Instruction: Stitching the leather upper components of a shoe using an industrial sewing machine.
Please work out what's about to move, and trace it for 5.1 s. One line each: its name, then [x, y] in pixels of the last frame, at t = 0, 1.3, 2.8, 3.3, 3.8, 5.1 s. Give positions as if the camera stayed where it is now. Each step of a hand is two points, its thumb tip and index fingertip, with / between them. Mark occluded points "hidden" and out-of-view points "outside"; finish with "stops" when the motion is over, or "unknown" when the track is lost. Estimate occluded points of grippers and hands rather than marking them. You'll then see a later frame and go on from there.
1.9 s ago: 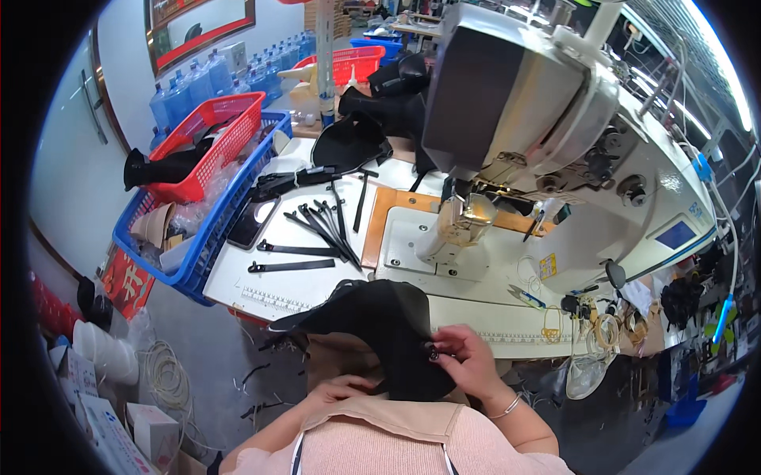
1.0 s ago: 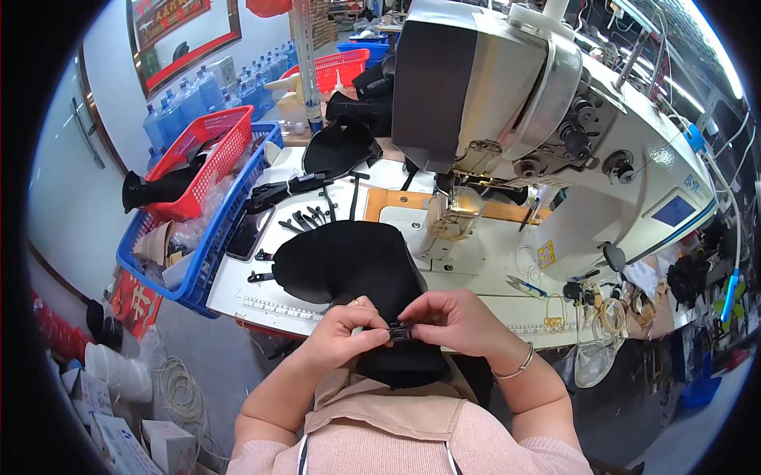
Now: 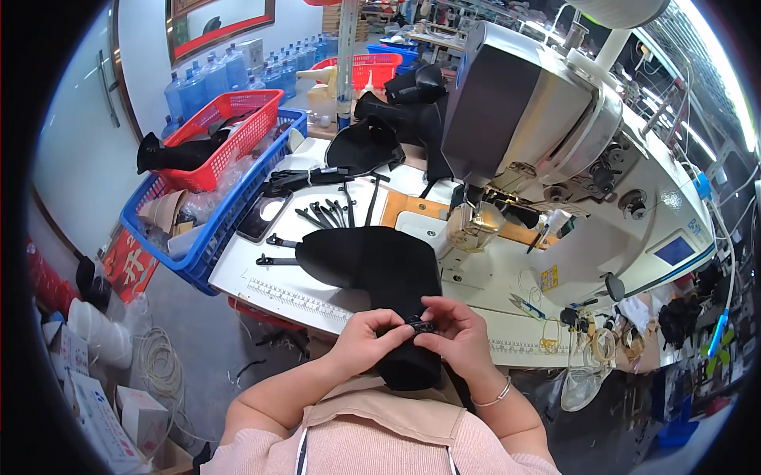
black boot upper with buckle: [383, 283] [180, 134] [237, 100] stops
black leather and suede boot upper: [364, 145] [364, 145] [372, 147] [345, 130] [487, 326] [441, 310]
left hand: [407, 334]/[405, 338] [202, 150]/[197, 137] [366, 104]/[378, 104] [303, 82]/[337, 102] [323, 270]/[332, 218] [416, 278]/[440, 258]
right hand: [426, 327]/[432, 300] [435, 351]/[433, 333] [473, 343]/[473, 340] [409, 264]/[400, 254] [491, 363]/[510, 346] [451, 283]/[455, 266]

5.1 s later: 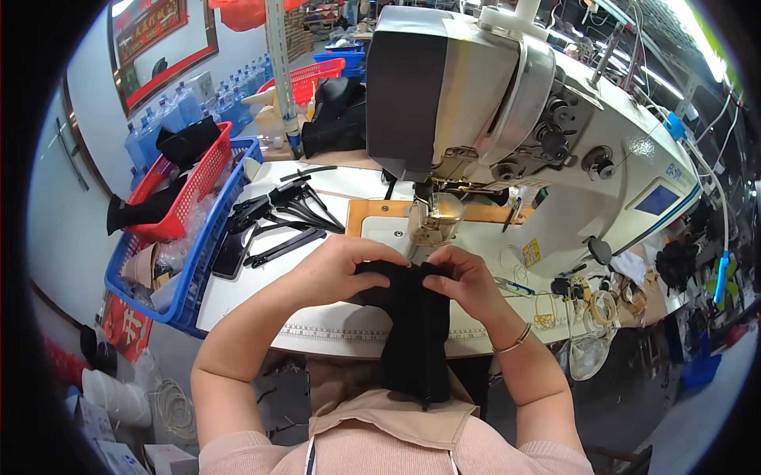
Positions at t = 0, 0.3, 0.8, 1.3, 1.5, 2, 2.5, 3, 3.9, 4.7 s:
black leather and suede boot upper: [413, 315] [413, 316] [416, 320] [409, 320] [404, 322] [376, 311] [297, 289] [302, 294] [303, 295] [301, 302]
left hand: [383, 286]/[403, 261] [386, 284]/[397, 274] [387, 287]/[394, 285] [390, 279]/[385, 247] [386, 276]/[380, 246] [356, 262]/[356, 251] [346, 337]/[344, 331] [347, 346]/[348, 338] [348, 349]/[351, 340] [352, 364]/[363, 344]
right hand: [423, 282]/[423, 264] [423, 276]/[421, 259] [413, 271]/[418, 262] [409, 281]/[413, 274] [405, 284]/[410, 279] [368, 269]/[368, 252] [354, 338]/[343, 319] [365, 333]/[352, 322] [363, 333]/[353, 321] [369, 333]/[351, 307]

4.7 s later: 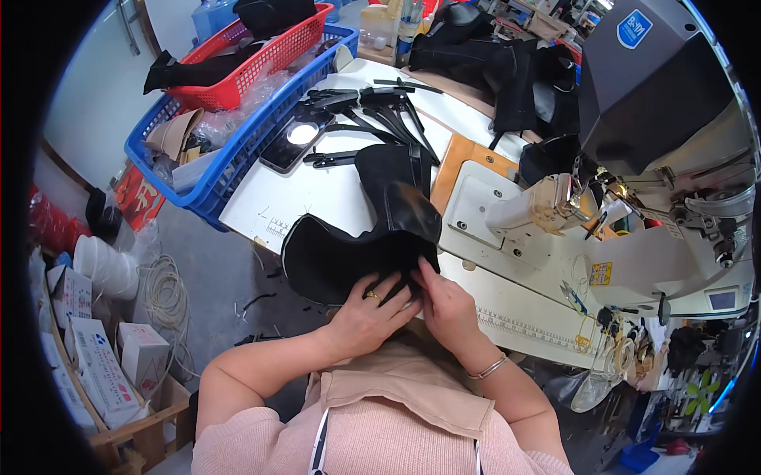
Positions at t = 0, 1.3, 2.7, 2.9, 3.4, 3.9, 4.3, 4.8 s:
black leather and suede boot upper: [376, 234] [467, 305] [525, 248] [522, 251] [528, 270] [538, 267] stops
left hand: [395, 317]/[417, 300] [502, 268]/[499, 240] [550, 200]/[567, 159] [545, 200]/[552, 161] [522, 238]/[555, 239] [527, 238]/[561, 237] [530, 231]/[561, 233] [531, 223]/[561, 224]
right hand: [427, 290]/[424, 256] [491, 268]/[488, 264] [568, 218]/[579, 223] [565, 219]/[578, 220] [574, 235]/[577, 224] [575, 227]/[583, 221] [572, 227]/[580, 217] [574, 223]/[578, 216]

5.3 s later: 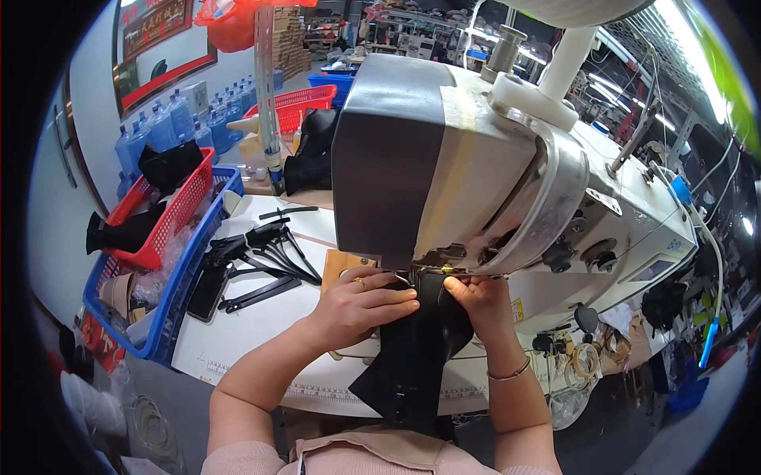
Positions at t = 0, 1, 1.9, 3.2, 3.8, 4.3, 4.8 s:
black leather and suede boot upper: [416, 344] [417, 336] [417, 354] [424, 339] [422, 334] [408, 332] [434, 312]
left hand: [387, 314]/[414, 305] [388, 310]/[414, 299] [386, 344]/[413, 339] [388, 324]/[416, 313] [386, 309]/[416, 302] [389, 259]/[392, 250] [397, 287]/[393, 287]
right hand: [445, 281]/[455, 289] [446, 280]/[459, 258] [447, 308]/[450, 301] [447, 286]/[451, 280] [562, 309]/[575, 301] [452, 304]/[448, 303] [491, 264]/[480, 263]

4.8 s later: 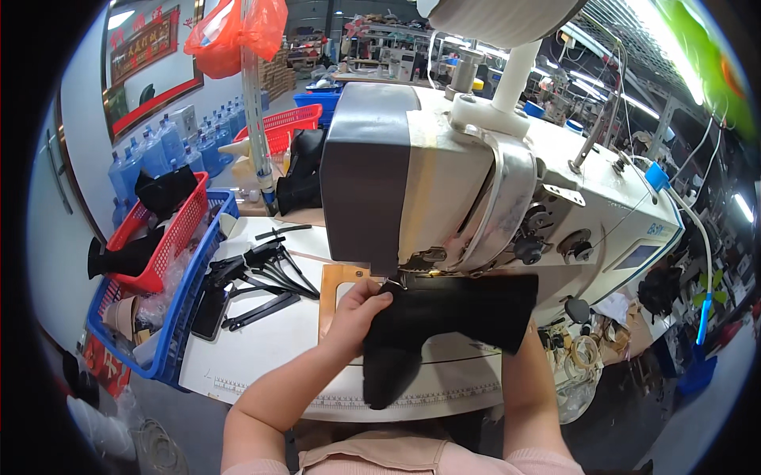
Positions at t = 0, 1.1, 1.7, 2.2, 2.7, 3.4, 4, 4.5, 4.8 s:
black leather and suede boot upper: [428, 316] [425, 320] [426, 331] [432, 313] [432, 315] [424, 303] stops
small thread snips: [498, 350] [498, 350] [498, 350] [478, 345] [480, 346] [459, 342] [467, 334] stops
left hand: [391, 295]/[387, 295] [398, 292]/[391, 300] [401, 293]/[392, 305] [400, 295]/[393, 306] [397, 298]/[389, 309] [375, 300]/[383, 281] [383, 305]/[397, 299] stops
right hand: [480, 267]/[470, 266] [457, 274]/[463, 259] [418, 280]/[422, 272] [484, 352]/[491, 339] [488, 354]/[487, 344] [457, 332]/[441, 318] [467, 324]/[452, 314] stops

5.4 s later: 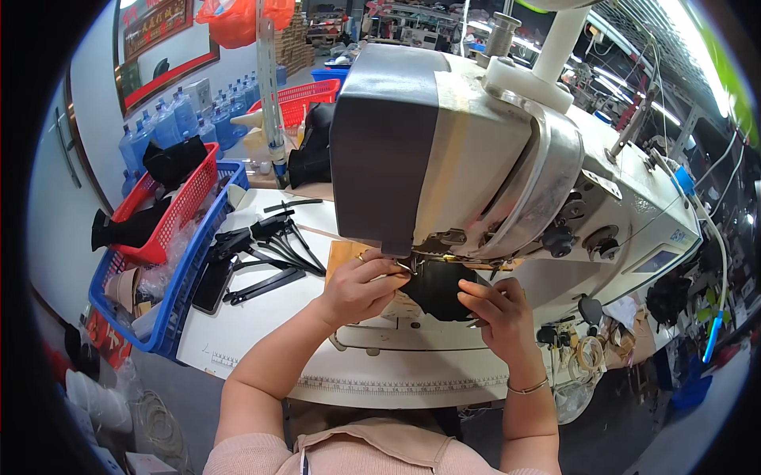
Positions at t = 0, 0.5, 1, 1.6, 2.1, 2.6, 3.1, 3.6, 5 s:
black leather and suede boot upper: [440, 289] [439, 284] [440, 289] [434, 304] [433, 303] [432, 302] [439, 294] [451, 292] [439, 287]
small thread snips: [477, 323] [474, 320] [440, 350] hidden hidden hidden hidden hidden [453, 318]
left hand: [394, 283]/[404, 278] [388, 278]/[401, 279] [396, 299]/[420, 287] [380, 289]/[405, 282] [381, 283]/[403, 277] [383, 286]/[406, 280] [389, 257]/[402, 244] [394, 276]/[403, 274] [396, 290]/[411, 282]
right hand: [479, 311]/[464, 295] [475, 310]/[463, 294] [452, 349]/[439, 324] [514, 286]/[525, 283] [591, 312]/[597, 307] [529, 306]/[547, 289] [509, 254]/[508, 254] [486, 298]/[490, 268] [464, 314]/[456, 295]

